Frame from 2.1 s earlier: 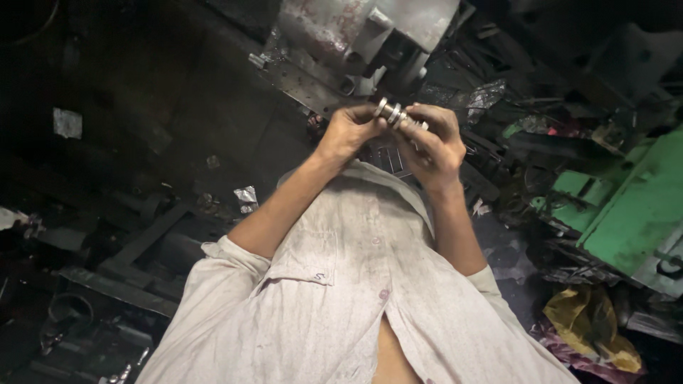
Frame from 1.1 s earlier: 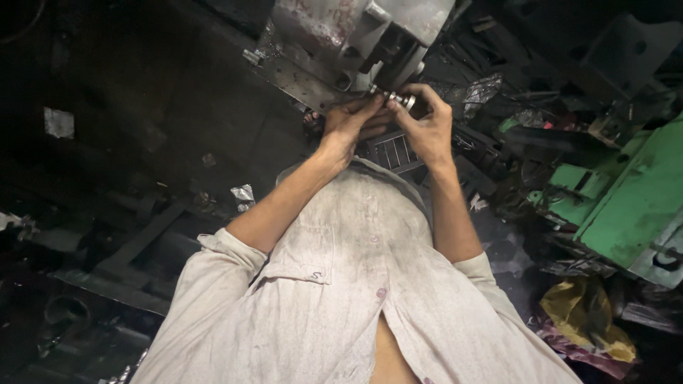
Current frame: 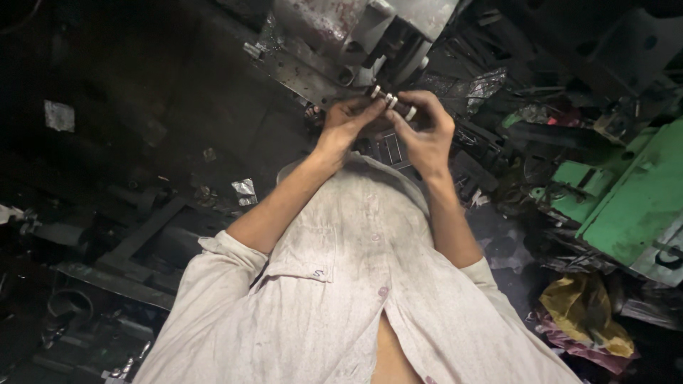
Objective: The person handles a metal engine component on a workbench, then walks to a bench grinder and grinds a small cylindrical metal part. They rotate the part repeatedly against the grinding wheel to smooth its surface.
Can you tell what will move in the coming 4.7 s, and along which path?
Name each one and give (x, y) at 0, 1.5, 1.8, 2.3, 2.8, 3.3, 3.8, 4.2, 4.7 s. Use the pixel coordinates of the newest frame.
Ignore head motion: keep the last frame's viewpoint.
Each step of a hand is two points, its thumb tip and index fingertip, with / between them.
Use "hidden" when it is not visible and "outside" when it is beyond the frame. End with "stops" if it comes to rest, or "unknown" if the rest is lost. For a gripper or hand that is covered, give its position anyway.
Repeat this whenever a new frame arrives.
small steel camshaft: (394, 102) (404, 114) (393, 127) (392, 106) (399, 114) (391, 111) (392, 116) (397, 125) (390, 114)
left hand: (381, 101)/(390, 102) (387, 117)/(394, 111) (381, 126)/(385, 120) (382, 105)/(388, 105) (386, 115)/(393, 108) (383, 107)/(390, 108) (381, 114)/(388, 112) (385, 123)/(390, 115) (381, 110)/(386, 111)
right hand: (388, 112)/(401, 92) (397, 131)/(413, 117) (386, 137)/(403, 120) (390, 114)/(396, 103) (393, 124)/(408, 107) (386, 116)/(395, 103) (388, 124)/(398, 108) (390, 135)/(407, 118) (384, 122)/(396, 108)

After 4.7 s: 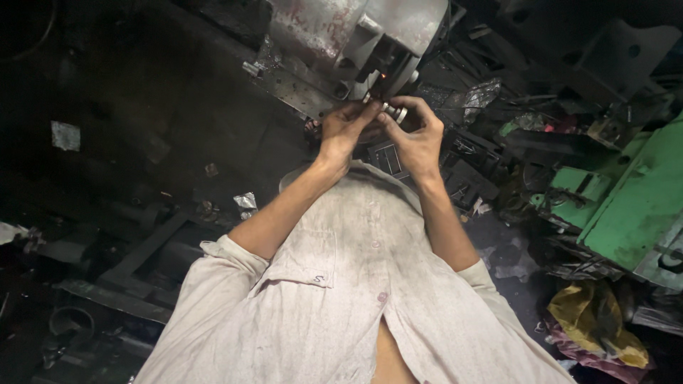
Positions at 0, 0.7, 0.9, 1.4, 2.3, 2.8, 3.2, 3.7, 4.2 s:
small steel camshaft: (385, 108) (395, 122) (393, 120) (386, 116) (400, 137) (392, 137) (388, 128) (389, 133) (393, 139)
left hand: (375, 102)/(381, 105) (384, 123)/(388, 111) (379, 123)/(385, 121) (377, 116)/(379, 117) (394, 139)/(397, 128) (382, 136)/(384, 135) (380, 126)/(381, 125) (382, 130)/(382, 129) (386, 135)/(388, 128)
right hand: (380, 115)/(391, 101) (387, 133)/(403, 115) (388, 129)/(400, 112) (382, 123)/(392, 113) (395, 147)/(406, 139) (390, 145)/(400, 129) (385, 132)/(394, 122) (386, 139)/(397, 126) (388, 147)/(400, 139)

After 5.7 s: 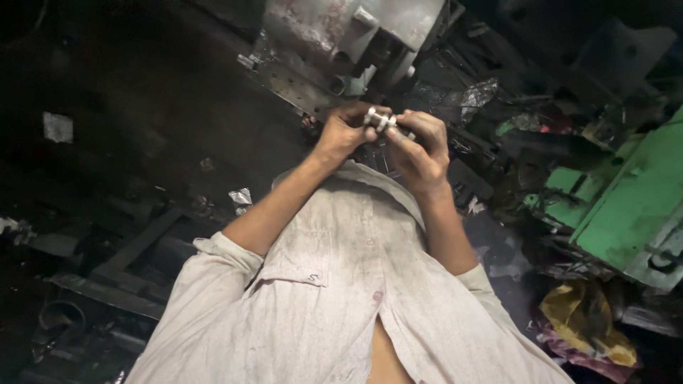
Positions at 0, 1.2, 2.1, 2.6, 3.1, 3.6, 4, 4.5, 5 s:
small steel camshaft: (390, 125) (383, 106) (385, 110) (392, 119) (387, 117) (387, 117) (385, 124) (390, 136) (387, 119)
left hand: (384, 128)/(391, 104) (375, 102)/(379, 101) (376, 105)/(382, 104) (380, 118)/(389, 110) (378, 117)/(381, 116) (378, 113)/(380, 113) (380, 122)/(380, 116) (381, 136)/(384, 122) (378, 117)/(383, 116)
right hand: (388, 134)/(390, 130) (383, 110)/(393, 102) (385, 117)/(395, 105) (388, 131)/(399, 121) (386, 120)/(393, 117) (385, 118)/(391, 117) (383, 131)/(394, 120) (385, 145)/(401, 133) (387, 125)/(395, 117)

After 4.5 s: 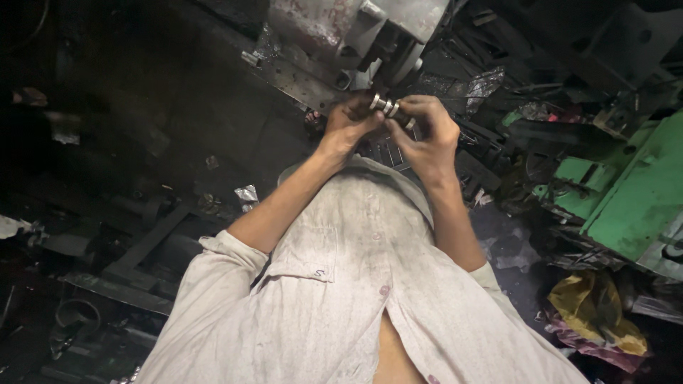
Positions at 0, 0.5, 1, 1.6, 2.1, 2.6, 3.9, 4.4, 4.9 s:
small steel camshaft: (394, 111) (390, 94) (389, 100) (393, 108) (392, 98) (398, 111) (392, 112) (400, 130) (395, 107)
left hand: (385, 111)/(387, 97) (381, 93)/(386, 92) (384, 98)/(384, 91) (386, 106)/(391, 103) (381, 96)/(389, 96) (387, 110)/(395, 102) (383, 110)/(389, 107) (387, 129)/(394, 122) (384, 104)/(391, 105)
right hand: (389, 120)/(406, 107) (390, 101)/(399, 92) (386, 108)/(400, 97) (392, 118)/(405, 100) (392, 105)/(400, 95) (399, 122)/(402, 111) (391, 122)/(401, 107) (393, 138)/(413, 124) (393, 114)/(401, 104)

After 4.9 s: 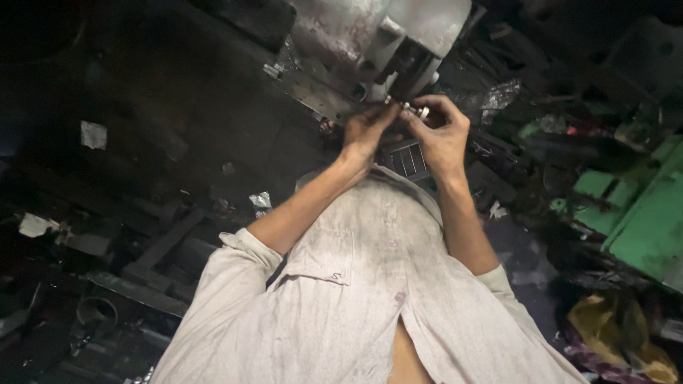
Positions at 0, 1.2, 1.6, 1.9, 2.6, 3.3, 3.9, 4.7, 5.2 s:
small steel camshaft: (407, 107) (406, 112) (412, 123) (406, 116) (412, 125) (407, 113) (415, 130) (409, 114) (415, 129)
left hand: (396, 103)/(403, 105) (394, 113)/(403, 111) (399, 126)/(406, 112) (395, 116)/(404, 115) (403, 124)/(408, 108) (396, 112)/(402, 113) (403, 131)/(411, 115) (397, 112)/(403, 112) (404, 132)/(411, 121)
right hand: (404, 113)/(413, 103) (405, 119)/(413, 105) (406, 134)/(424, 116) (404, 126)/(415, 110) (406, 134)/(428, 116) (404, 122)/(415, 106) (412, 143)/(445, 113) (406, 121)/(415, 111) (412, 141)/(419, 134)

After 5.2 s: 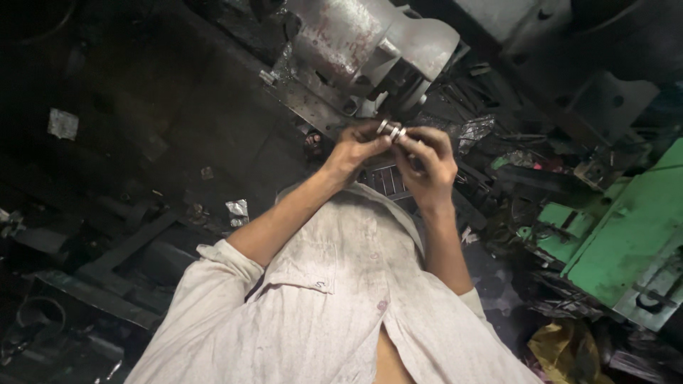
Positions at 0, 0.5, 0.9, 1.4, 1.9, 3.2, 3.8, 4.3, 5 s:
left hand: (389, 138)/(396, 129) (389, 132)/(392, 131) (390, 129)/(393, 129) (390, 148)/(395, 143) (385, 133)/(392, 132) (387, 131)/(391, 131) (387, 144)/(395, 131) (385, 132)/(393, 132) (388, 141)/(395, 139)
right hand: (397, 147)/(405, 139) (396, 139)/(403, 130) (396, 137)/(404, 128) (400, 157)/(414, 147) (396, 136)/(406, 129) (399, 133)/(405, 130) (395, 149)/(413, 142) (396, 140)/(409, 127) (398, 150)/(408, 142)

